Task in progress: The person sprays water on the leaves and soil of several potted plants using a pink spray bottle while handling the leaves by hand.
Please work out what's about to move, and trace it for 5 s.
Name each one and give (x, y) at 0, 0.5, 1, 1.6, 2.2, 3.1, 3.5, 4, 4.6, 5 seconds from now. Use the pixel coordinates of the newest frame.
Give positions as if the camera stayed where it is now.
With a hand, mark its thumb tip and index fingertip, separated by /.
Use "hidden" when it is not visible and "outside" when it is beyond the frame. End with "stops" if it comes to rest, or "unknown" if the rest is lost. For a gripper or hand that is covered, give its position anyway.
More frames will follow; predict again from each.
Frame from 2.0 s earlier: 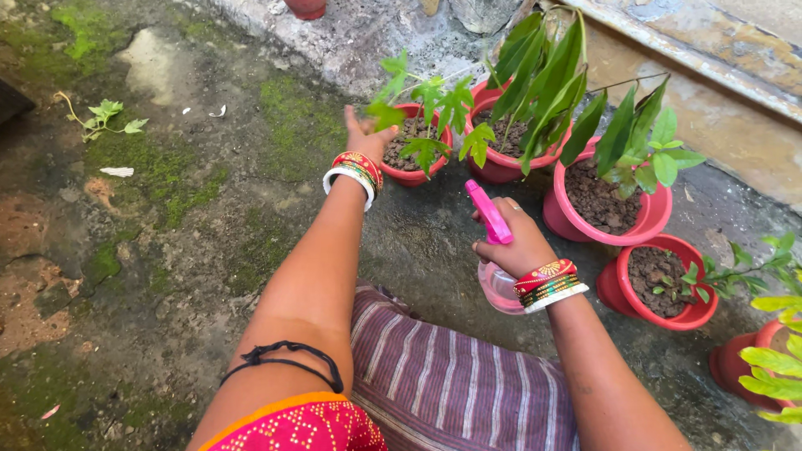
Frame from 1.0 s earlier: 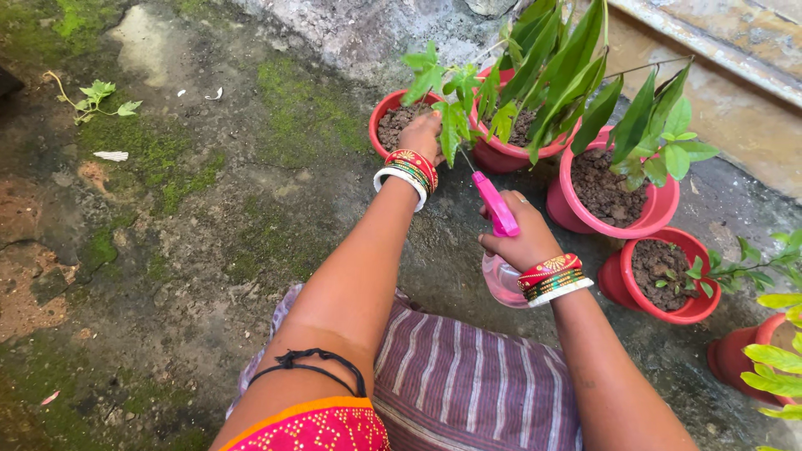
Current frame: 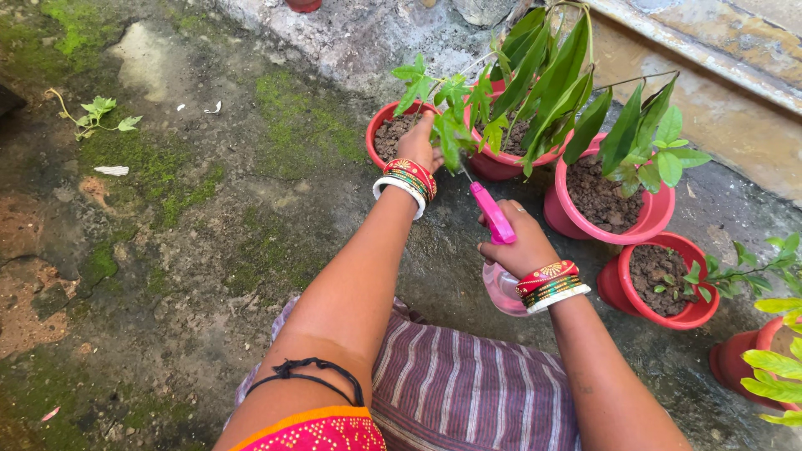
left hand: (429, 116)/(437, 120) (451, 139)/(431, 103) (441, 121)/(429, 123) (461, 137)/(460, 119) (463, 139)/(460, 128) (459, 138)/(457, 114) (454, 127)/(455, 123) (455, 130)/(447, 112) (459, 119)/(460, 117) (451, 122)/(453, 113)
right hand: (483, 250)/(486, 223) (485, 248)/(490, 219) (486, 245)/(489, 215) (485, 244)/(489, 214) (486, 240)/(491, 210) (488, 237)/(495, 207) (489, 236)/(496, 207) (486, 238)/(494, 206) stops

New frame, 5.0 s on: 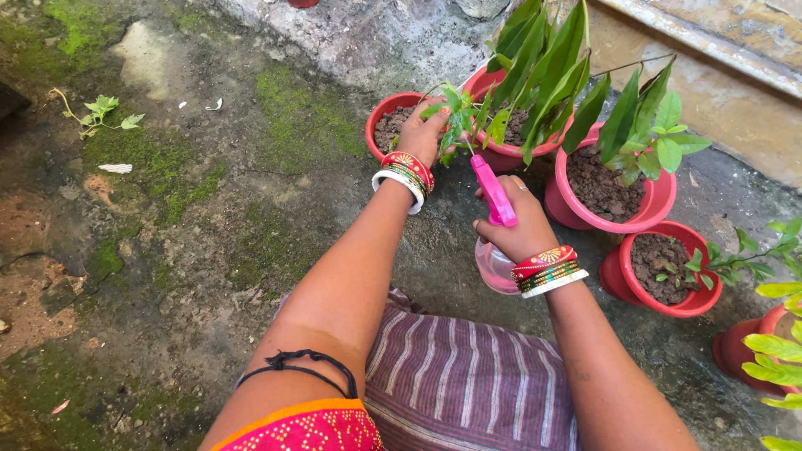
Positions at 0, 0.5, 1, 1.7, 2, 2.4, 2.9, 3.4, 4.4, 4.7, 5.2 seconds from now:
pink spray bottle: (501, 224) (495, 226) (489, 225) (494, 224) (491, 229) (484, 235) (511, 237) (592, 257) (599, 247) (602, 254) (607, 258)
left hand: (446, 110)/(448, 101) (439, 104)/(441, 113) (426, 101)/(438, 113) (423, 106)/(432, 109) (417, 106)/(436, 109) (414, 118)/(429, 106) (407, 114)/(383, 104) (479, 143)/(461, 132) (559, 154)/(557, 131) (556, 157)/(550, 129) (566, 138)/(566, 119)
right hand: (478, 227)/(483, 195) (472, 229)/(476, 193) (467, 228)/(472, 195) (472, 228)/(477, 199) (471, 233)/(474, 199) (463, 241)/(466, 211) (488, 236)/(499, 206) (567, 250)/(594, 215) (569, 243)/(595, 204) (574, 251)/(595, 213) (580, 253)/(595, 222)

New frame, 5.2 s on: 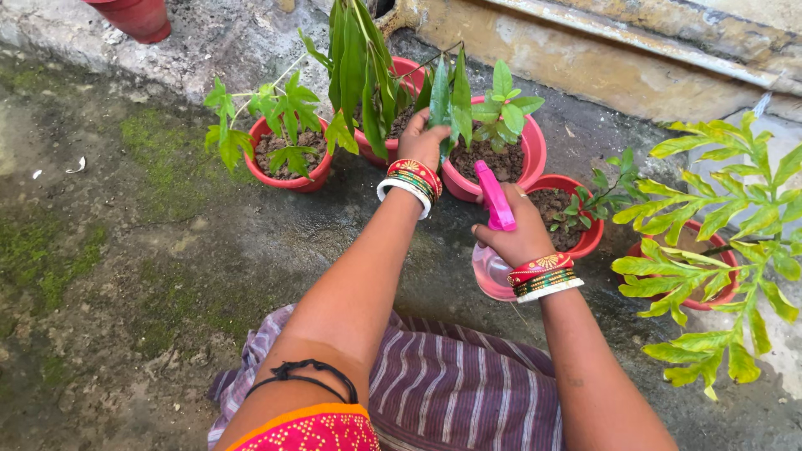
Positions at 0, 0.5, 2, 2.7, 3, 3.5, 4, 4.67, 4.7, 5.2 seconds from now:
pink spray bottle: (500, 229) (502, 225) (498, 221) (490, 217) (484, 216) (475, 221) (477, 222) (482, 224) stops
left hand: (447, 127)/(443, 110) (445, 120)/(441, 114) (423, 113)/(410, 96) (406, 113)/(384, 95) (410, 116)/(406, 108) (418, 132)/(415, 108) (422, 131)/(414, 96) (413, 124)/(406, 113) (416, 122)/(412, 111) (437, 122)/(434, 109)
right hand: (477, 231)/(483, 200) (477, 228)/(486, 199) (474, 222)/(485, 192) (465, 218)/(472, 184) (460, 218)/(468, 184) (457, 226)/(462, 200) (458, 227)/(461, 199) (462, 229)/(467, 197) stops

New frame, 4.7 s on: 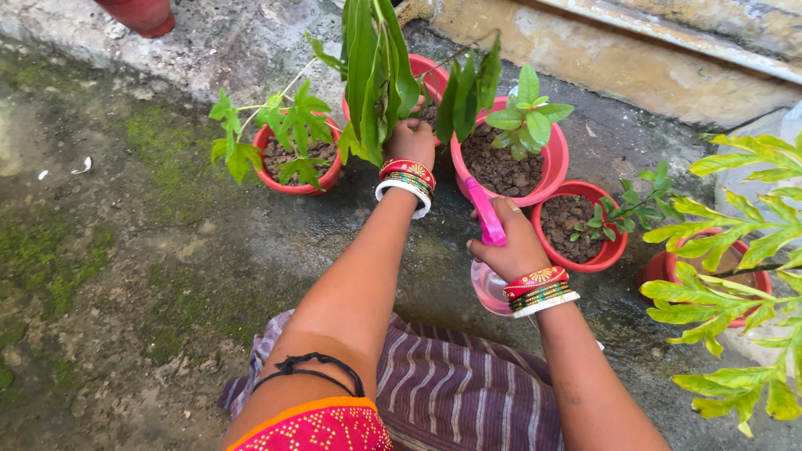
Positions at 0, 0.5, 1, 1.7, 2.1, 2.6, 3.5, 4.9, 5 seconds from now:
pink spray bottle: (494, 243) (497, 241) (495, 242) (499, 241) (501, 241) (502, 242) (507, 241) (551, 232) (545, 233)
left hand: (426, 127)/(421, 115) (448, 127)/(445, 112) (447, 124)/(440, 108) (455, 120)/(445, 116) (451, 124)/(444, 111) (444, 119)/(443, 113) (450, 121)/(447, 110) (522, 137)/(526, 125) (520, 135)/(522, 126)
right hand: (471, 248)/(478, 213) (475, 243)/(483, 211) (475, 246)/(482, 215) (476, 243)/(484, 213) (479, 243)/(486, 212) (480, 243)/(489, 213) (483, 243)/(493, 215) (527, 230)/(546, 202) (520, 229)/(542, 197)

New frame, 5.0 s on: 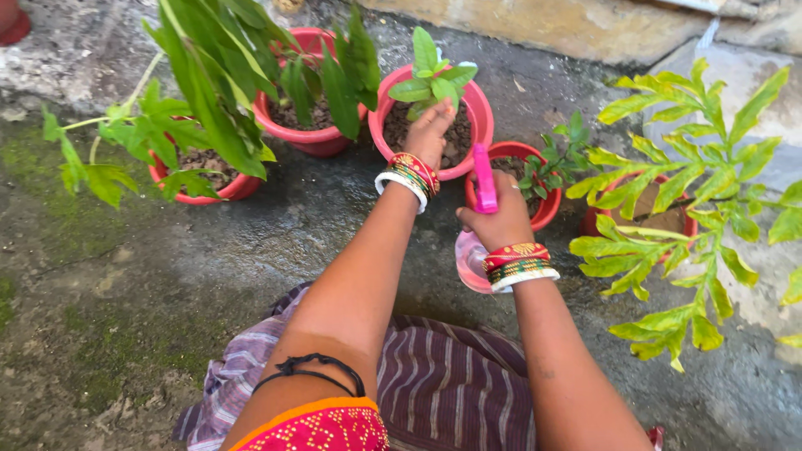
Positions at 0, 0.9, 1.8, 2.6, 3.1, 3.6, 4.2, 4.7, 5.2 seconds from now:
pink spray bottle: (485, 213) (475, 224) (475, 224) (476, 223) (473, 228) (486, 216) (493, 204) (493, 206) (492, 195)
left hand: (450, 111)/(452, 100) (440, 130)/(427, 106) (439, 144)/(428, 127) (424, 140)/(418, 123) (419, 140)/(416, 113) (415, 138)/(415, 112) (419, 133)/(420, 115) (424, 127)/(404, 101) (456, 114)/(460, 103)
right hand: (460, 213)/(477, 176) (456, 229)/(468, 195) (454, 231)/(464, 199) (454, 230)/(465, 199) (454, 237)/(465, 199) (461, 220)/(471, 186) (469, 214)/(478, 176) (471, 214)/(481, 181) (471, 203)/(480, 168)

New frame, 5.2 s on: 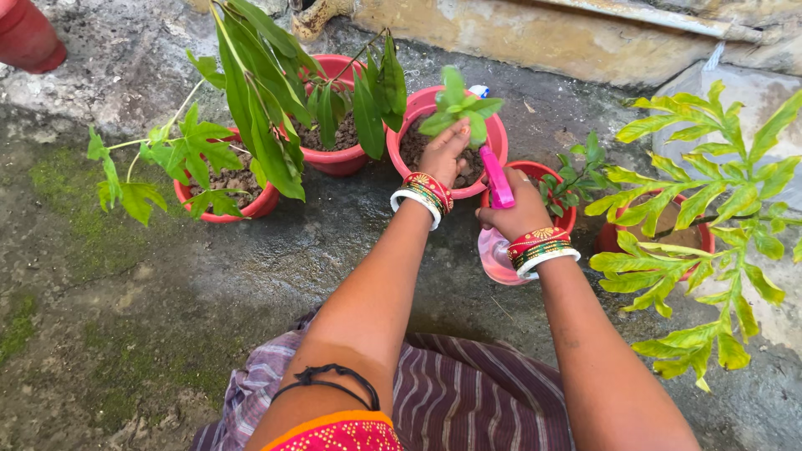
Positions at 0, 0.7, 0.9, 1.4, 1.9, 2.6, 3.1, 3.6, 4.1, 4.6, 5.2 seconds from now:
left hand: (465, 132)/(468, 121) (450, 156)/(436, 120) (449, 155)/(439, 125) (440, 149)/(434, 122) (439, 149)/(425, 120) (428, 130)/(418, 115) (434, 149)/(431, 130) (428, 149)/(425, 126) (429, 147)/(427, 125) (463, 128)/(464, 122) (460, 147)/(459, 125)
right hand: (481, 216)/(489, 183) (473, 222)/(480, 191) (476, 222)/(481, 195) (484, 225)/(492, 192) (486, 225)/(492, 189) (479, 222)/(486, 187) (475, 233)/(477, 207) (476, 234)/(477, 207) (484, 227)/(490, 193) stops

